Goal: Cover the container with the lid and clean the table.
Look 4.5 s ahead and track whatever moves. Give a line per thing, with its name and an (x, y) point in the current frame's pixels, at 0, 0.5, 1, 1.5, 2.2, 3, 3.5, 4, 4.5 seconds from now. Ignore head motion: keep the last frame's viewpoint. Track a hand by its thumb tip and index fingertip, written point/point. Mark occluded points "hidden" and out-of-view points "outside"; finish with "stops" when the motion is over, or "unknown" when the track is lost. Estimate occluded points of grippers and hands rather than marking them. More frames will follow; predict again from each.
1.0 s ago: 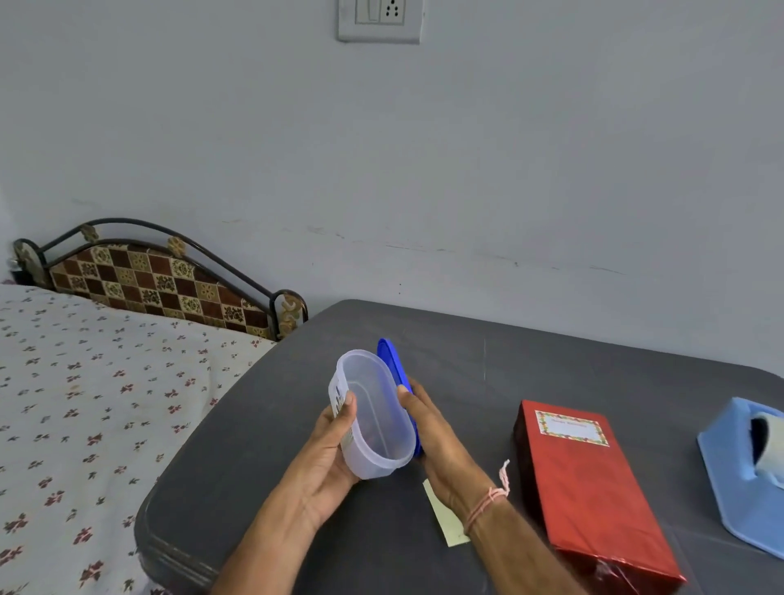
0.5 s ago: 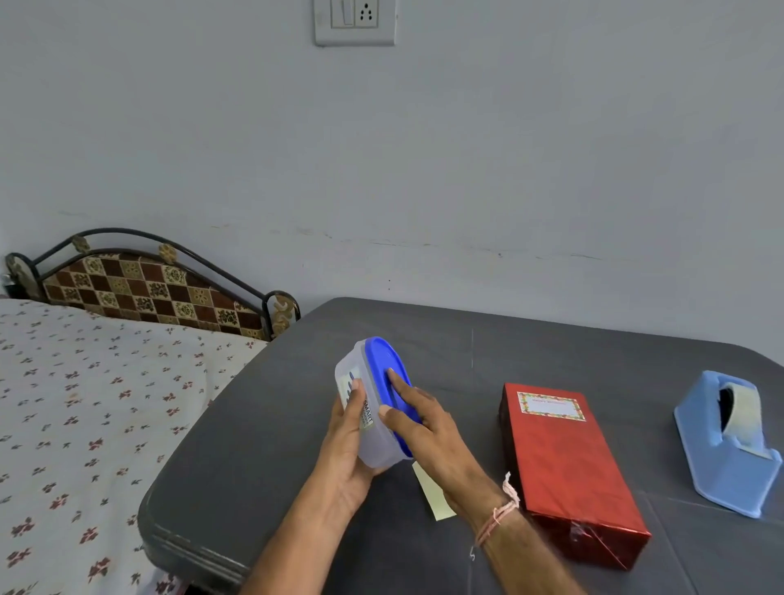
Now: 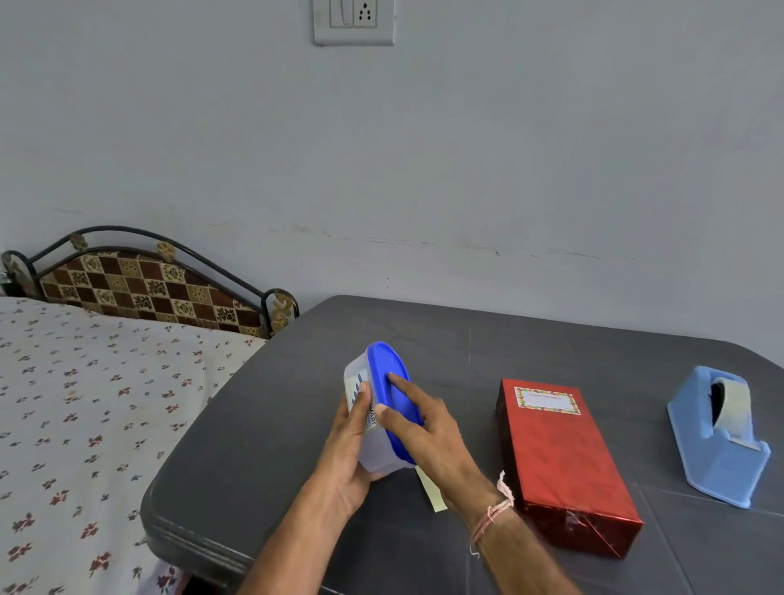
clear plastic container: (369, 417) (385, 401) (392, 439) (329, 465) (372, 439) stops
blue oval lid: (396, 400) (410, 413) (395, 415) (332, 422) (341, 410) stops
red gift-wrapped box: (564, 461) (564, 461) (564, 461) (564, 461) (548, 435) (421, 365) (415, 363) stops
light blue tape dispenser: (719, 434) (719, 434) (719, 434) (719, 434) (719, 434) (719, 434) (719, 434) (753, 451) outside
left hand: (373, 380)/(387, 379) (375, 371)/(410, 398) (366, 377)/(375, 423) (328, 398)/(326, 411) (540, 439)/(535, 430) (439, 344)/(414, 315) (685, 429)/(642, 408) (763, 462)/(764, 451) outside
right hand: (377, 403)/(394, 370) (416, 356)/(422, 365) (417, 356)/(414, 381) (343, 420)/(342, 416) (575, 445)/(571, 439) (464, 354)/(484, 346) outside outside/(770, 446) outside

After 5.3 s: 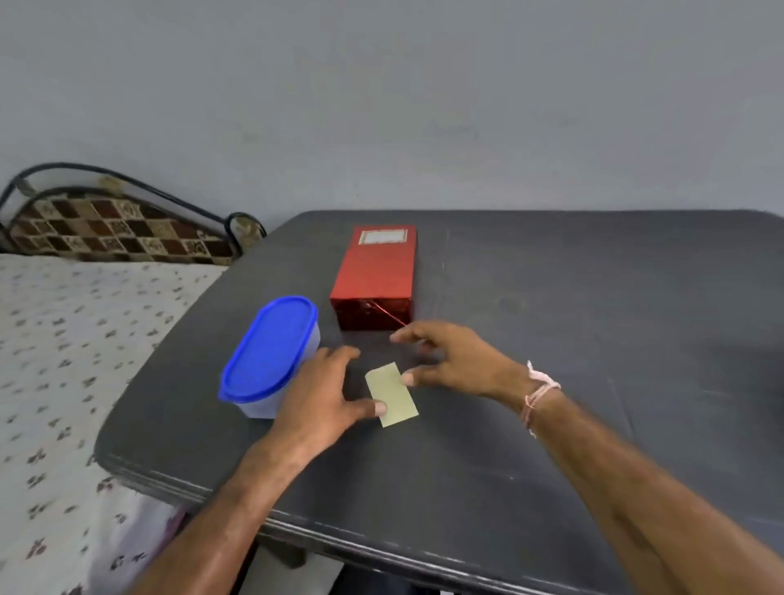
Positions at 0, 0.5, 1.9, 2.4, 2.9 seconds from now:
yellow paper slip: (391, 394) (397, 360) outside outside outside
left hand: (386, 406)/(358, 348) (404, 372)/(396, 354) outside outside outside
right hand: (403, 380)/(394, 339) (403, 366)/(402, 364) outside outside outside

